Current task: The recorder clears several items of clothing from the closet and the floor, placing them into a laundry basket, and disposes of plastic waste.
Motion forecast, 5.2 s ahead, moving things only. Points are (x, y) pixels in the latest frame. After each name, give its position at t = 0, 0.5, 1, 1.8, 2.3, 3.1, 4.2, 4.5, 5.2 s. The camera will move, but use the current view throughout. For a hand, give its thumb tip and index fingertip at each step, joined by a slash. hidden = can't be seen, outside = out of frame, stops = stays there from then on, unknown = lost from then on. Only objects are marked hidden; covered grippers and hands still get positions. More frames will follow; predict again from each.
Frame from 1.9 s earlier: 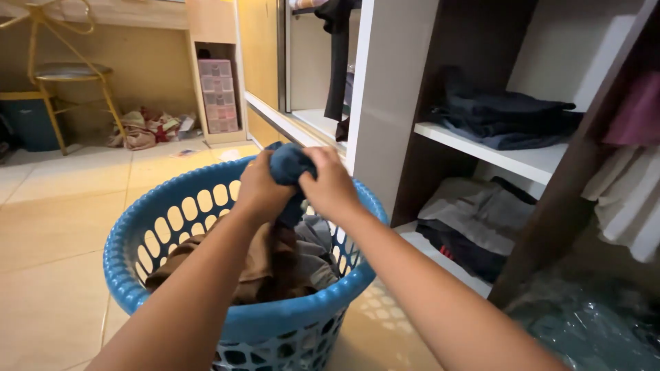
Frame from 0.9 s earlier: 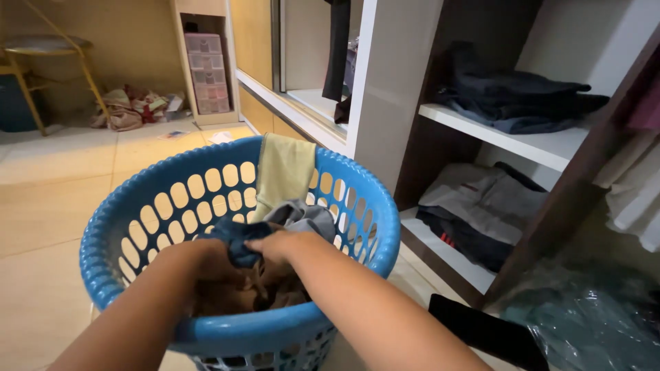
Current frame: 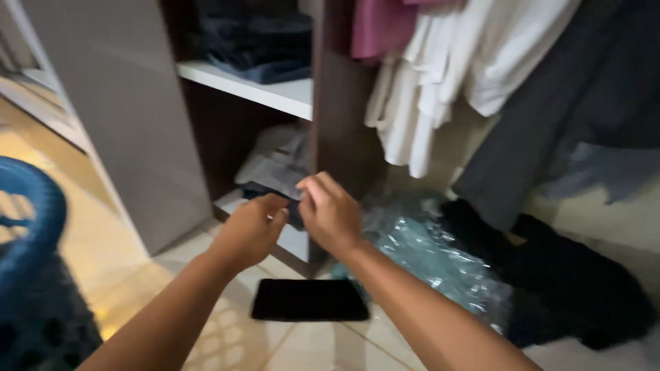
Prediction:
small black garment: (485, 247) (485, 247) (485, 247) (555, 281) (533, 207) outside outside outside outside
left hand: (285, 212)/(286, 209) (446, 251)/(437, 235) (512, 284)/(497, 259) (491, 294)/(469, 236) (447, 226)/(400, 132) outside outside (136, 207)/(119, 183) (429, 326)/(387, 283)
right hand: (305, 195)/(302, 187) (483, 275)/(495, 260) (527, 332)/(560, 279) (476, 275)/(472, 272) (453, 177)/(449, 168) outside outside (167, 227)/(164, 201) (462, 283)/(480, 258)

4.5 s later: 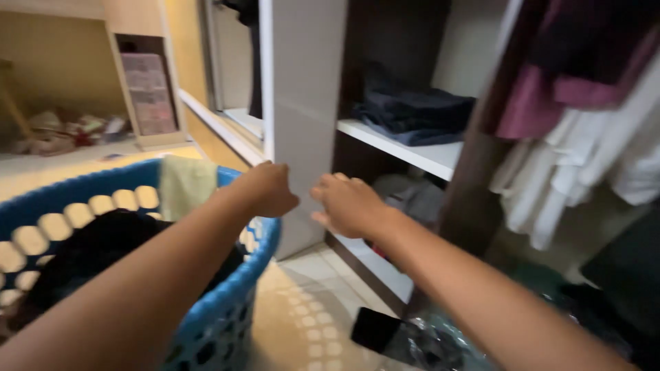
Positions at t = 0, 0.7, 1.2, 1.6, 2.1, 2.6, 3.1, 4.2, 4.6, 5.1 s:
clear plastic bag: (454, 345) (454, 345) (461, 361) (405, 347) (380, 367) (384, 369) outside (374, 360) (377, 360) outside
clear plastic sheet: hidden hidden hidden hidden hidden hidden hidden (607, 313) (580, 271) (434, 297)
left hand: (293, 199)/(283, 179) outside/(463, 333) (453, 355)/(448, 346) (360, 300)/(368, 306) (460, 304)/(420, 284) (407, 313)/(414, 292) (403, 314)/(411, 295) (433, 323)/(440, 313) (464, 330)/(450, 299) (428, 316)/(427, 305)
right hand: (315, 219)/(315, 200) (544, 365)/(570, 346) outside/(558, 364) (532, 326)/(549, 299) (445, 344)/(440, 338) (501, 365)/outside outside (614, 293)/(596, 284) (592, 276)/(594, 262) (433, 303)/(425, 295)

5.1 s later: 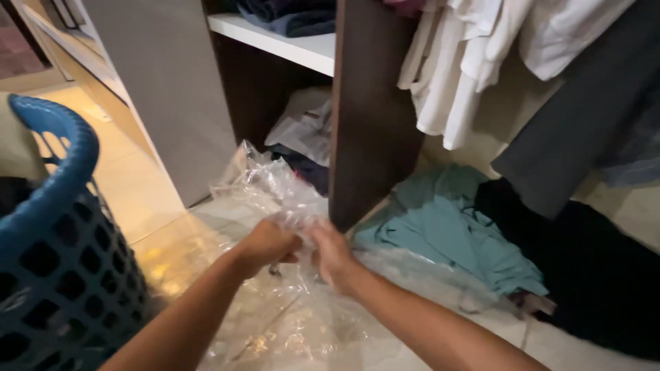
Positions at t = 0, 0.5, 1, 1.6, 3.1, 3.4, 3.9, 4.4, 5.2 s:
clear plastic bag: (273, 299) (227, 312) (244, 312) (263, 309) (228, 308) (223, 290) (213, 252) stops
clear plastic sheet: (309, 222) (362, 283) (327, 304) (289, 294) hidden hidden hidden hidden hidden
teal garment: (449, 232) (449, 232) (449, 232) (449, 232) (449, 232) (449, 232) (449, 232) (431, 220) (448, 213)
left hand: (299, 242)/(303, 230) (260, 239)/(264, 195) (257, 243)/(261, 202) (271, 242)/(272, 202) outside/(283, 354) (231, 365)/(249, 322) (245, 254)/(221, 252) (387, 234)/(364, 249) (370, 198)/(362, 207)
right hand: (310, 228)/(304, 220) (282, 313)/(275, 304) (450, 315)/(415, 249) (302, 275)/(283, 225) (291, 337)/(306, 320) (278, 313)/(296, 282) (397, 259)/(419, 230) (410, 256)/(421, 256) (363, 245)/(397, 190)

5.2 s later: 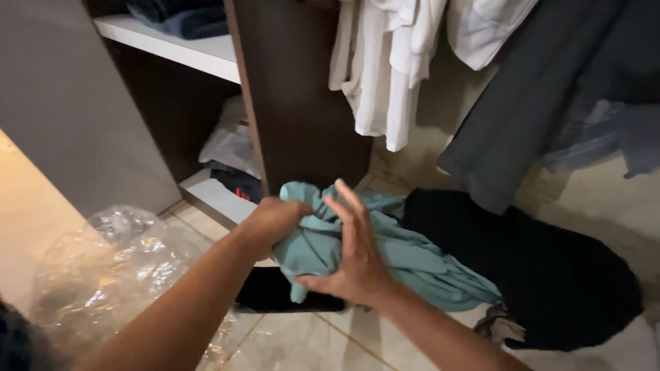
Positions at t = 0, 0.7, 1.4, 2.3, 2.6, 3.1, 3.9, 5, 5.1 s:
teal garment: (371, 247) (293, 168) outside outside outside outside outside stops
light grey garment: hidden hidden (269, 262) (269, 262) (269, 262) (269, 262) (275, 305) (48, 111) outside
left hand: (309, 209)/(304, 219) (191, 159)/(206, 153) outside outside outside outside (11, 133)/(9, 128) (146, 117)/(162, 91) (23, 57)/(60, 35)
right hand: (299, 273)/(329, 202) (341, 168)/(336, 160) outside outside outside outside (277, 233)/(277, 224) outside outside

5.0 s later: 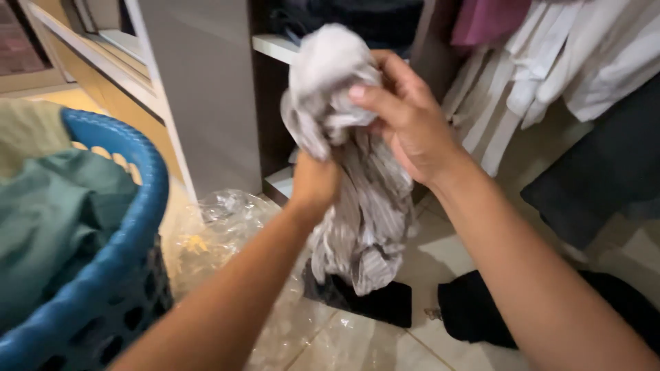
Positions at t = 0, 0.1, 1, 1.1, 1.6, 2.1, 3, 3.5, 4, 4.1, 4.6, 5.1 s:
light grey garment: (345, 155) (324, 149) outside outside outside outside outside stops
large black garment: (536, 309) (536, 309) (536, 309) (536, 309) (536, 309) (536, 309) (536, 309) (584, 308) (584, 319) (585, 308) outside outside
left hand: (336, 153)/(342, 136) (292, 111)/(305, 98) unknown
right hand: (360, 99)/(354, 62) (318, 116)/(341, 49) outside outside (132, 226)/(127, 192) (62, 287)/(71, 290) (439, 258)/(441, 239) (487, 327)/(482, 303) (544, 305)/(553, 308) (550, 290)/(562, 293) outside/(657, 71) unknown

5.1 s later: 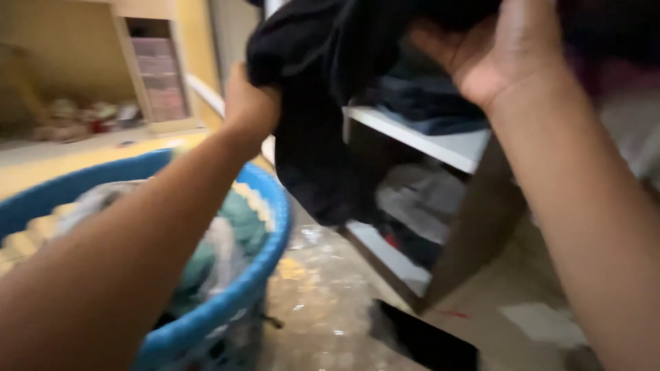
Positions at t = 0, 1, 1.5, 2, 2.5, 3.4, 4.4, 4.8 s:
large black garment: (330, 82) (129, 303) (97, 290) stops
taupe brown garment: outside outside outside outside outside outside (417, 116) (234, 86)
left hand: (272, 87)/(265, 68) (171, 295)/(176, 245) (185, 240)/(177, 224) (463, 287)/(464, 278) (583, 367)/(547, 345) outside/(548, 323) outside/(361, 8) outside

